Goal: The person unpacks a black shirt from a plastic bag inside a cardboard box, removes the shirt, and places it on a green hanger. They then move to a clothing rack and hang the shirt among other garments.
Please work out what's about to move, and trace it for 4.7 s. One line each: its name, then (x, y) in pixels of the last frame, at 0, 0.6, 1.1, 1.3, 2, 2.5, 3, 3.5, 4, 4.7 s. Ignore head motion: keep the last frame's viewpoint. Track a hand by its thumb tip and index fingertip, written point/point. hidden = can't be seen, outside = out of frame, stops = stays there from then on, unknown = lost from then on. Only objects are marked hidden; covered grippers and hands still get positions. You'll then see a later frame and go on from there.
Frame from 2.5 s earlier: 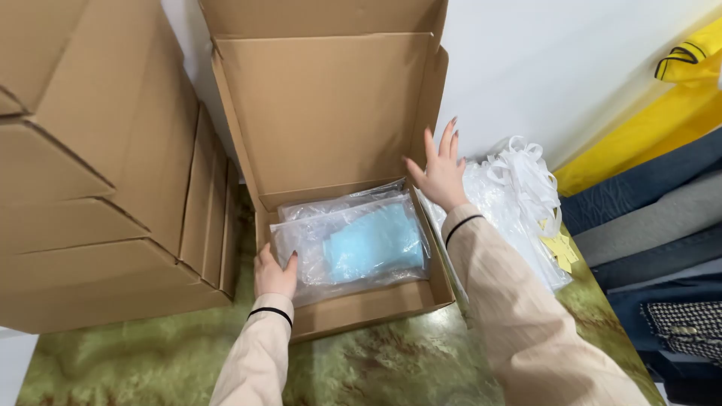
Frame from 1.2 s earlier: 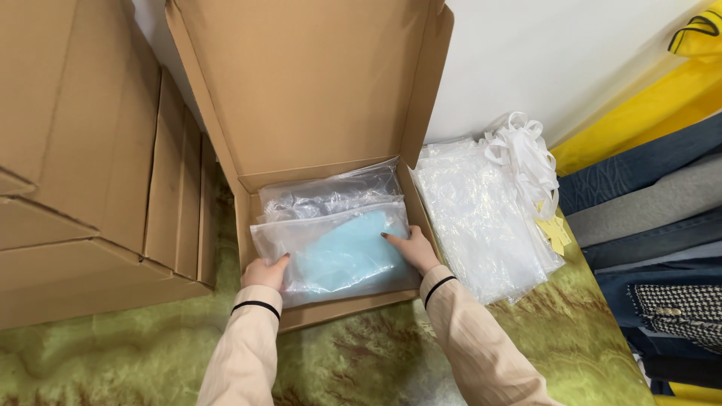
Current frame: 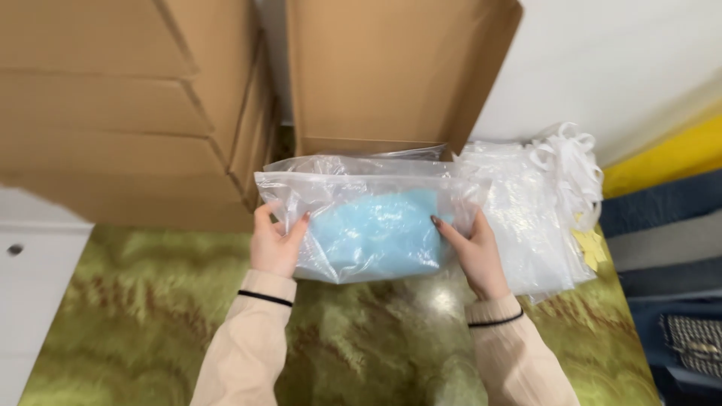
clear bag with light blue garment: (367, 226) (203, 297) (178, 281) stops
clear plastic zip bag: (367, 164) (367, 164) (367, 164) (367, 164) (372, 186) (372, 201) (393, 244) (207, 279) (185, 274) (148, 263)
folded black shirt: (355, 167) (355, 167) (355, 167) (355, 167) (378, 173) (377, 187) (376, 230) (165, 276) (142, 261) (149, 256)
left hand: (306, 217)/(277, 207) (109, 300)/(85, 300) (76, 276)/(18, 252) (167, 265)/(170, 255) (343, 180)/(313, 182) (338, 192)/(323, 197) (295, 240)/(288, 251) (54, 298)/(48, 291) (118, 279)/(72, 247) (323, 118)/(280, 64)
right hand: (434, 221)/(447, 204) (217, 298)/(235, 273) (224, 309)/(259, 278) (293, 291)/(295, 271) (412, 181)/(440, 177) (410, 182)/(422, 189) (433, 238)/(441, 232) (206, 284)/(231, 278) (205, 280)/(248, 243) (459, 138)/(509, 131)

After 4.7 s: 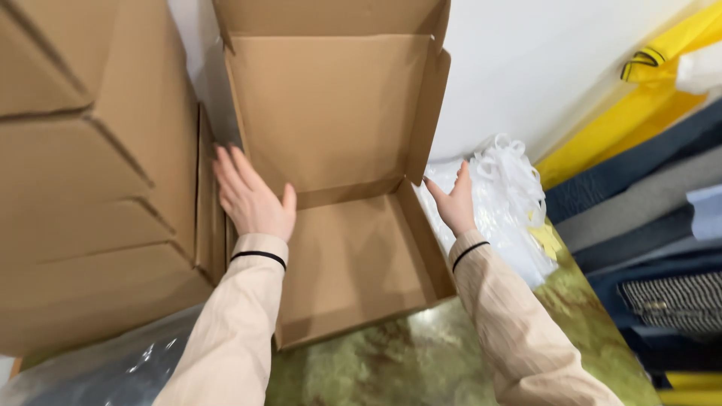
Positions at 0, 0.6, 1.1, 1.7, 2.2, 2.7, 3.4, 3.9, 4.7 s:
brown cardboard mailer box: (344, 231) (343, 214) (365, 242) (357, 268) (350, 265) (358, 258) (385, 231) (356, 255) (347, 262)
left hand: (289, 190)/(236, 150) (248, 142)/(244, 154) (290, 240)/(262, 238) outside/(292, 345) (305, 322)/(266, 307) (292, 305)/(252, 291) (282, 241)/(238, 220) (287, 308)/(254, 299) (304, 307)/(281, 283)
right hand: (423, 180)/(465, 165) (423, 141)/(421, 157) (444, 223)/(444, 204) (472, 355)/(466, 296) (469, 304)/(474, 267) (472, 263)/(473, 238) (489, 212)/(506, 188) (454, 286)/(466, 262) (417, 290)/(435, 260)

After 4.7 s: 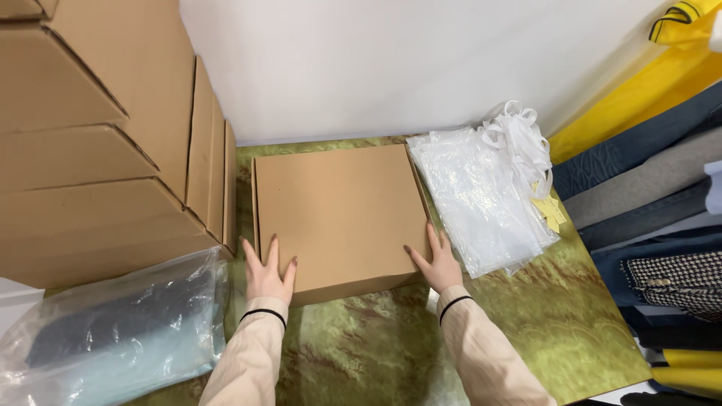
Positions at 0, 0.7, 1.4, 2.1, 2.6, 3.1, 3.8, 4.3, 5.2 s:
brown cardboard mailer box: (341, 222) (354, 306) outside hidden hidden hidden hidden hidden hidden
left hand: (295, 260)/(274, 237) (307, 398)/(273, 332) outside unknown
right hand: (406, 250)/(427, 224) (429, 382)/(447, 317) outside outside unknown

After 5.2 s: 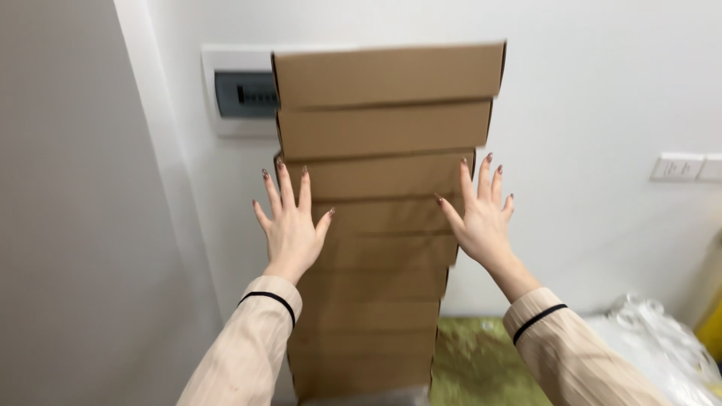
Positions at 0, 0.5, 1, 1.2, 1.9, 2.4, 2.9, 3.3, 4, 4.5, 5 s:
clear plastic zip bag: (367, 398) (367, 398) (367, 398) (367, 398) outside (404, 399) (519, 352) (531, 395) (543, 385) outside outside
folded black shirt: outside outside outside outside outside outside (519, 360) (524, 392) (526, 379) (516, 388) (510, 376)
left hand: (330, 213)/(304, 173) outside/(317, 399) outside outside outside outside (474, 371)/(476, 372) outside/(457, 400) (485, 394)/(473, 375) outside outside/(487, 389)
right hand: (441, 200)/(463, 163) outside/(451, 375) outside outside outside (466, 390)/(470, 392) (568, 346)/(573, 351) (593, 391)/(591, 394) (618, 378)/(610, 374) outside outside/(553, 388)

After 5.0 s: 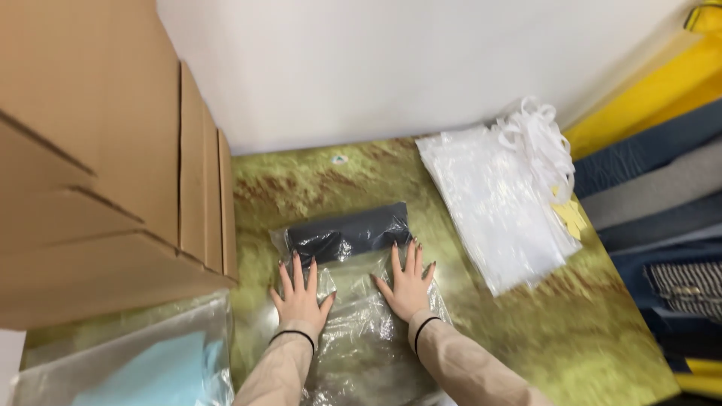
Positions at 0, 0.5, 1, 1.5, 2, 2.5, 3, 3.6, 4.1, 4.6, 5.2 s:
clear plastic zip bag: (355, 304) (349, 246) (353, 249) (360, 249) (364, 252) (352, 255) (354, 256) (356, 260) (355, 243) (356, 246) (366, 249)
folded black shirt: (347, 233) (336, 174) (340, 179) (340, 179) (340, 179) (340, 179) (340, 179) (340, 179) (340, 179) (340, 174) (349, 206)
left hand: (333, 292)/(313, 258) (325, 260)/(310, 231) (309, 347)/(287, 344) (320, 355)/(317, 363) (326, 355)/(326, 362) (284, 357)/(284, 365) (332, 370)/(321, 346) (343, 336)/(336, 344) (361, 323)/(350, 345) (303, 236)/(305, 226) (298, 206)/(288, 195)
right hand: (372, 273)/(393, 242) (369, 250)/(380, 222) (383, 322)/(387, 303) (337, 356)/(331, 371) (337, 357)/(339, 375) (452, 326)/(452, 337) (452, 321)/(450, 338) (406, 360)/(400, 354) (313, 235)/(325, 204) (318, 197)/(307, 164) (351, 256)/(326, 229)

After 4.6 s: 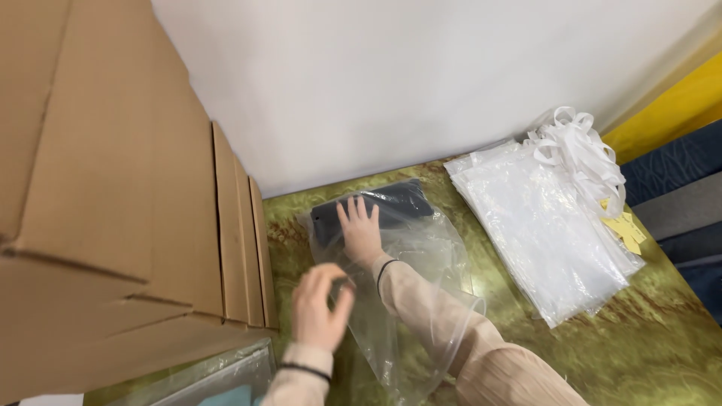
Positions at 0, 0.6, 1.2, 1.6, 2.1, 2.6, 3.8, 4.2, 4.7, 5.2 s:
clear plastic zip bag: (395, 282) (407, 286) (408, 294) (397, 293) (397, 293) (378, 279) (412, 319) (434, 339) (420, 318) (397, 278)
folded black shirt: (372, 210) (386, 245) (407, 267) (444, 350) (453, 366) (603, 395) (635, 405) stops
left hand: (345, 287)/(346, 275) (333, 246)/(321, 234) (346, 278)/(333, 258) (341, 277)/(326, 255) (379, 328)/(359, 302) (355, 312)/(337, 289) (349, 386)/(345, 350) (384, 385)/(391, 371) (373, 372)/(371, 368) (354, 306)/(347, 307)
right hand: (352, 236)/(338, 204) (393, 296)/(364, 270) (402, 298)/(394, 255) (472, 402)/(455, 363) (459, 396)/(461, 346) outside/(614, 366) (536, 349)/(530, 354) (565, 346)/(561, 348) (593, 295)/(568, 315) (468, 291)/(488, 273)

